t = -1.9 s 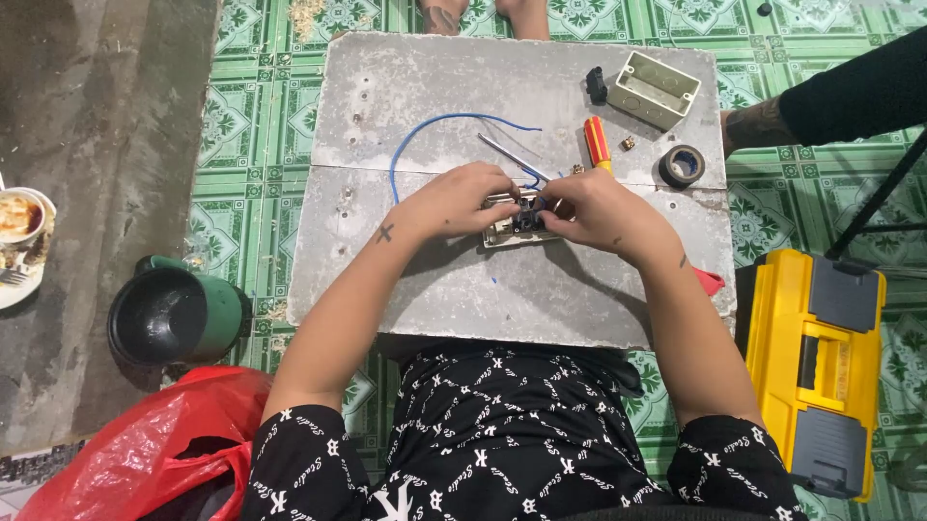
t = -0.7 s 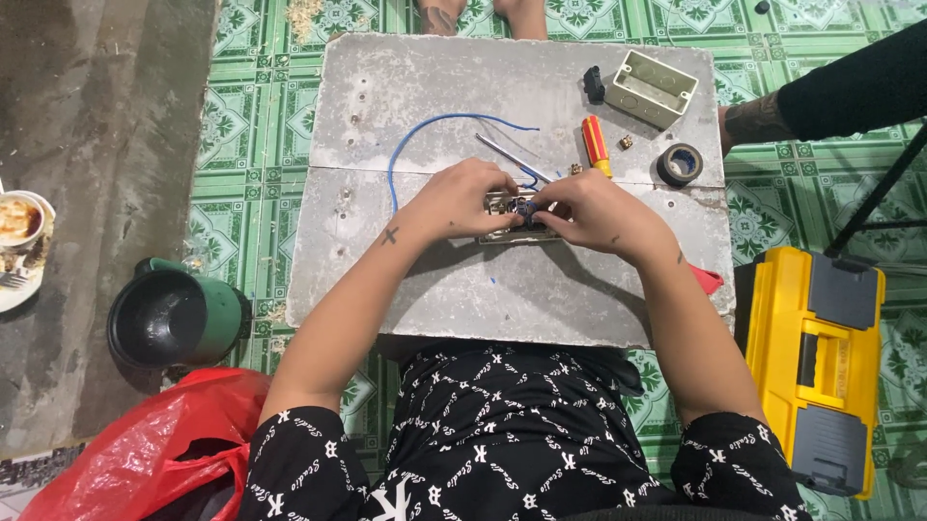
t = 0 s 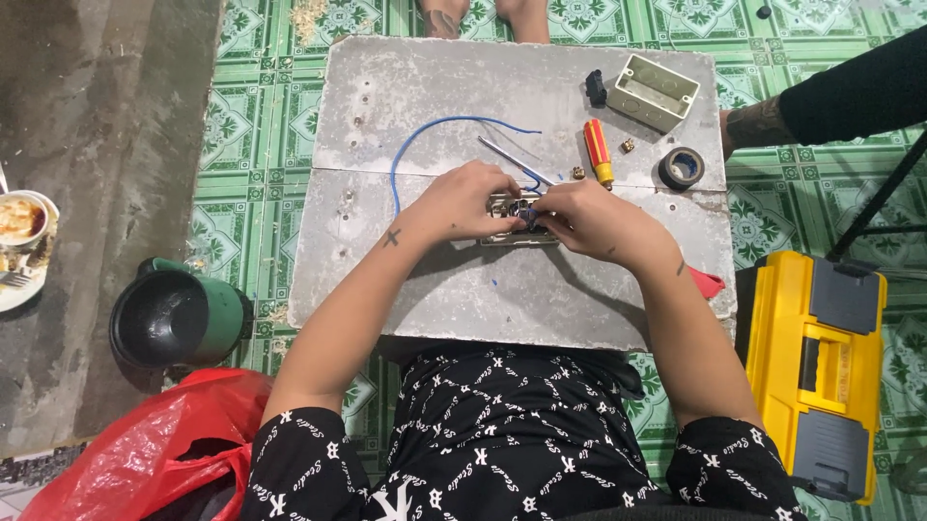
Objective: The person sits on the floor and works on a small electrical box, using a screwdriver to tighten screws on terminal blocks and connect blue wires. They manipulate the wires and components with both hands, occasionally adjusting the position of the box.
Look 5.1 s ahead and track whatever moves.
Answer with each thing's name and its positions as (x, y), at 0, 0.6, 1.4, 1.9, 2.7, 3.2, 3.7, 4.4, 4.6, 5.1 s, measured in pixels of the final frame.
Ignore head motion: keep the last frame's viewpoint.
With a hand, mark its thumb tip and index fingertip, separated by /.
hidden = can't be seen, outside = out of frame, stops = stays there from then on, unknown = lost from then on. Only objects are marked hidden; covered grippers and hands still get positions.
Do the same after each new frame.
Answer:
white switch plate with black terminal blocks and blue wires: (520, 220) (521, 220) (520, 219) (522, 221) (522, 222) (527, 215) (534, 167) (534, 142) (537, 145) (535, 167)
left hand: (517, 224)/(514, 198) (515, 246)/(511, 196) (503, 251)/(512, 201) (503, 251)/(514, 202) (505, 254)/(514, 203) (507, 247)/(515, 197) (525, 208)/(519, 153) (535, 182)/(514, 95) (529, 190)/(515, 86) (523, 204)/(539, 117)
right hand: (549, 220)/(536, 217) (548, 221)/(546, 223) (542, 232)/(545, 229) (548, 234)/(550, 231) (537, 236)/(541, 234) (545, 213)/(538, 198) (566, 151)/(576, 97) (559, 152)/(567, 95) (563, 144)/(556, 108) (556, 143)/(550, 124)

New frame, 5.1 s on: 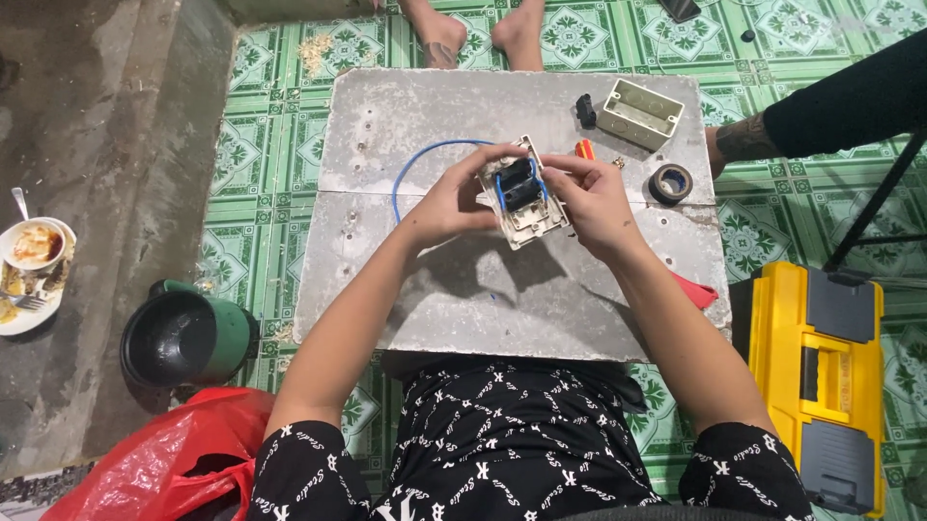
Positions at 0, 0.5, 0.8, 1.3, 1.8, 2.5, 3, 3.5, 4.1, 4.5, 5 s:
white switch plate with black terminal blocks and blue wires: (521, 192) (512, 205) (497, 180) (489, 174) (492, 181) (505, 196) (509, 203) (512, 210) stops
left hand: (511, 226)/(523, 147) (496, 178)/(502, 147) (476, 154)/(485, 131) (467, 149)/(483, 134) (479, 155)/(488, 141) (484, 160)/(496, 152) (508, 188)/(509, 165) (517, 194)/(512, 170) stops
right hand: (541, 170)/(535, 153) (555, 163)/(548, 162) (597, 179)/(589, 172) (591, 207)/(581, 200) (586, 200)/(589, 194) (581, 162)/(580, 160) (546, 187)/(546, 168) (538, 202)/(534, 186) (535, 203)/(527, 188) stops

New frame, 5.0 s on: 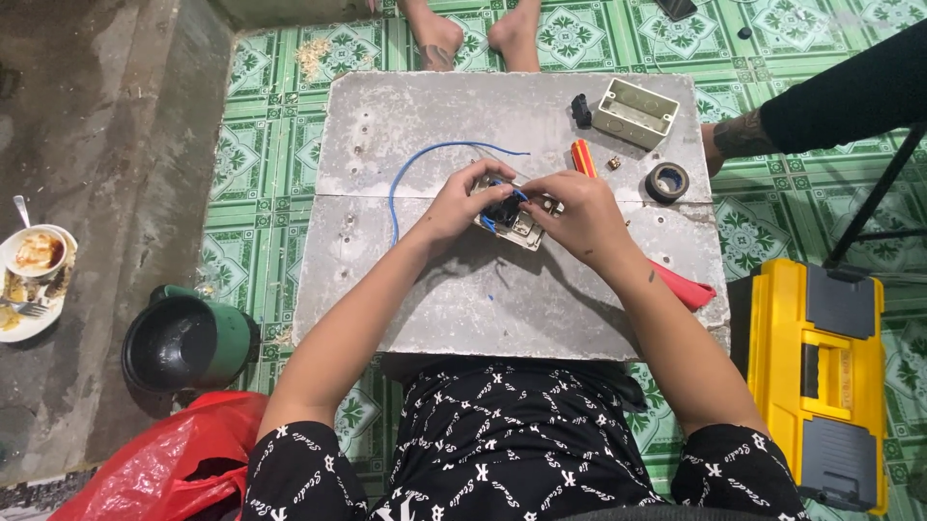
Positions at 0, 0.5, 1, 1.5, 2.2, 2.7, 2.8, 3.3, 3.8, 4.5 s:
white switch plate with black terminal blocks and blue wires: (511, 213) (510, 208) (510, 207) (508, 210) (511, 210) (508, 195) (503, 187) (503, 186) (505, 189) (509, 203)
left hand: (512, 194)/(515, 176) (511, 189)/(513, 172) (512, 189)/(513, 172) (513, 192)/(512, 175) (514, 194)/(514, 174) (501, 175)/(501, 161) (493, 168)/(494, 154) (493, 168)/(494, 154) (494, 168)/(497, 156) (506, 184)/(508, 169)
right hand: (533, 208)/(524, 194) (516, 216)/(518, 208) (517, 219)/(518, 211) (526, 214)/(532, 206) (539, 199)/(537, 198) (565, 184)/(560, 182) (556, 215)/(551, 211) (535, 240)/(541, 232) (561, 191)/(564, 186) (548, 188)/(545, 186)

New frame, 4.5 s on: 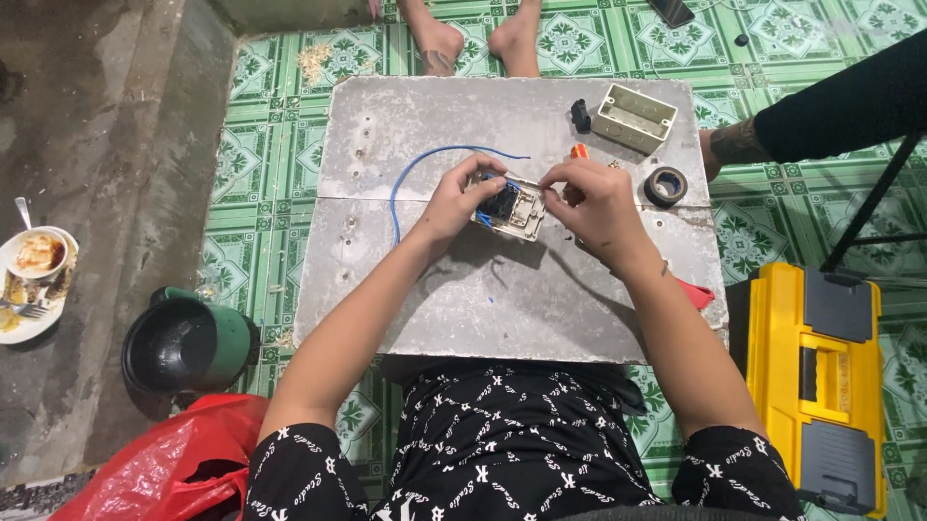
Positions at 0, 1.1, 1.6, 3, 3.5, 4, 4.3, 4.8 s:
white switch plate with black terminal blocks and blue wires: (508, 205) (508, 212) (509, 214) (508, 214) (501, 193) stops
left hand: (506, 186)/(508, 172) (515, 197)/(513, 179) (518, 199)/(514, 182) (512, 191)/(515, 179) (487, 164)/(495, 158) (482, 157)/(487, 152) (479, 156)/(484, 151) (487, 165)/(495, 157)
right hand: (548, 190)/(544, 189) (533, 212)/(536, 204) (536, 211)/(535, 203) (537, 207)/(535, 202) (556, 173)/(558, 168) (537, 206)/(543, 205) (540, 202)/(548, 200) (533, 217)/(542, 208)

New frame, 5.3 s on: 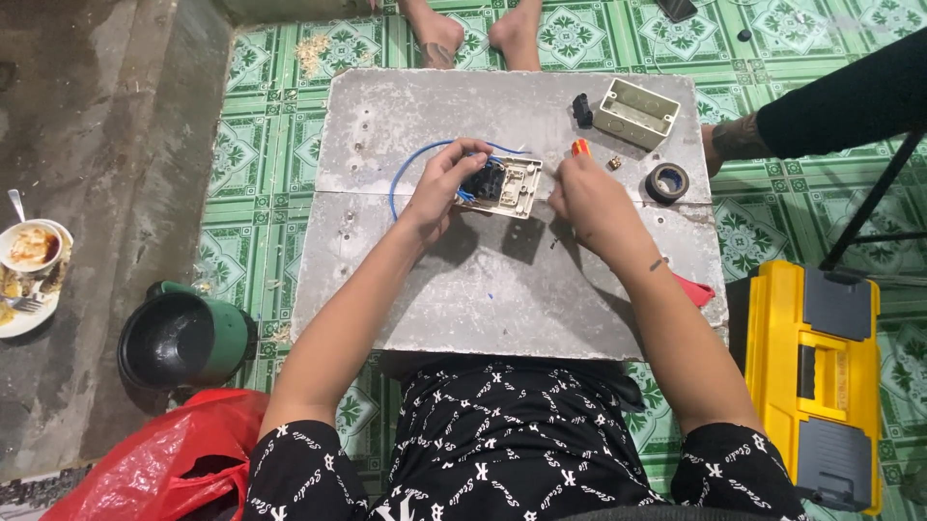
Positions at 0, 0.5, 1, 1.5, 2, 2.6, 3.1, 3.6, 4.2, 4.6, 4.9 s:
thin metal screwdriver: (555, 177) (619, 119) (613, 152) (585, 168) (580, 171) (577, 172) (572, 174) (574, 173) (573, 174) (577, 169) (572, 167)
right hand: (561, 191)/(567, 182) (602, 135)/(598, 136) (603, 148)/(601, 145) (577, 166)/(586, 166) (572, 168)/(581, 168) (570, 169)/(575, 167) (555, 172)/(565, 170) (557, 174)/(569, 171) (557, 175)/(580, 156) (560, 170)/(621, 136) (568, 165)/(605, 150)

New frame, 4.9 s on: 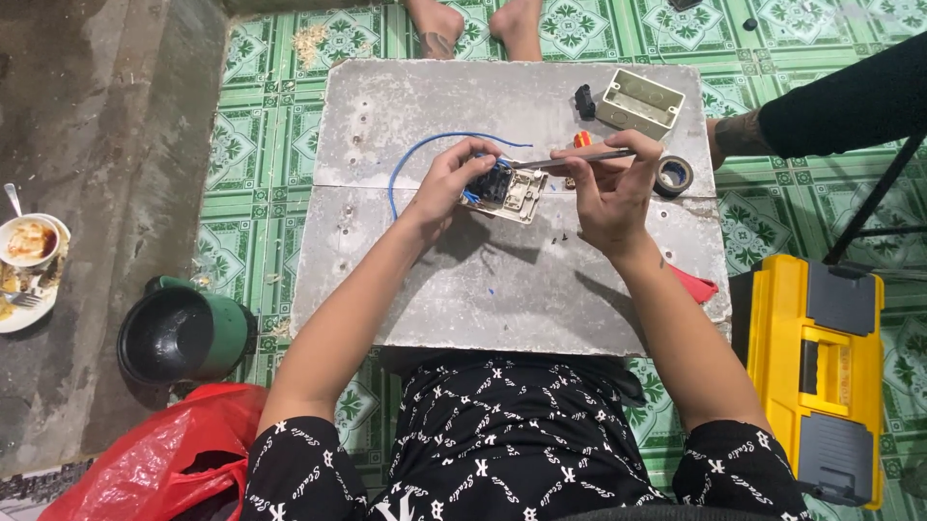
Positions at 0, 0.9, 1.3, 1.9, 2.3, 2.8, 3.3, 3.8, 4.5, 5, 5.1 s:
white switch plate with black terminal blocks and blue wires: (504, 190) (499, 186) (482, 172) (480, 171) (482, 173) (483, 174) (484, 179) stops
thin metal screwdriver: (574, 159) (537, 167) (536, 166) (534, 169) (536, 173) (537, 173) (541, 178) stops
left hand: (494, 164)/(501, 153) (496, 164)/(496, 150) (479, 152)/(480, 142) (475, 150)/(477, 140) (477, 154)/(478, 142) (478, 152)/(479, 142) (484, 160)/(481, 146) stops
right hand: (570, 157)/(608, 142) (555, 173)/(540, 163) (557, 180)/(548, 164) (563, 189)/(561, 172) (560, 190)/(558, 173) (560, 188)/(559, 174) stops

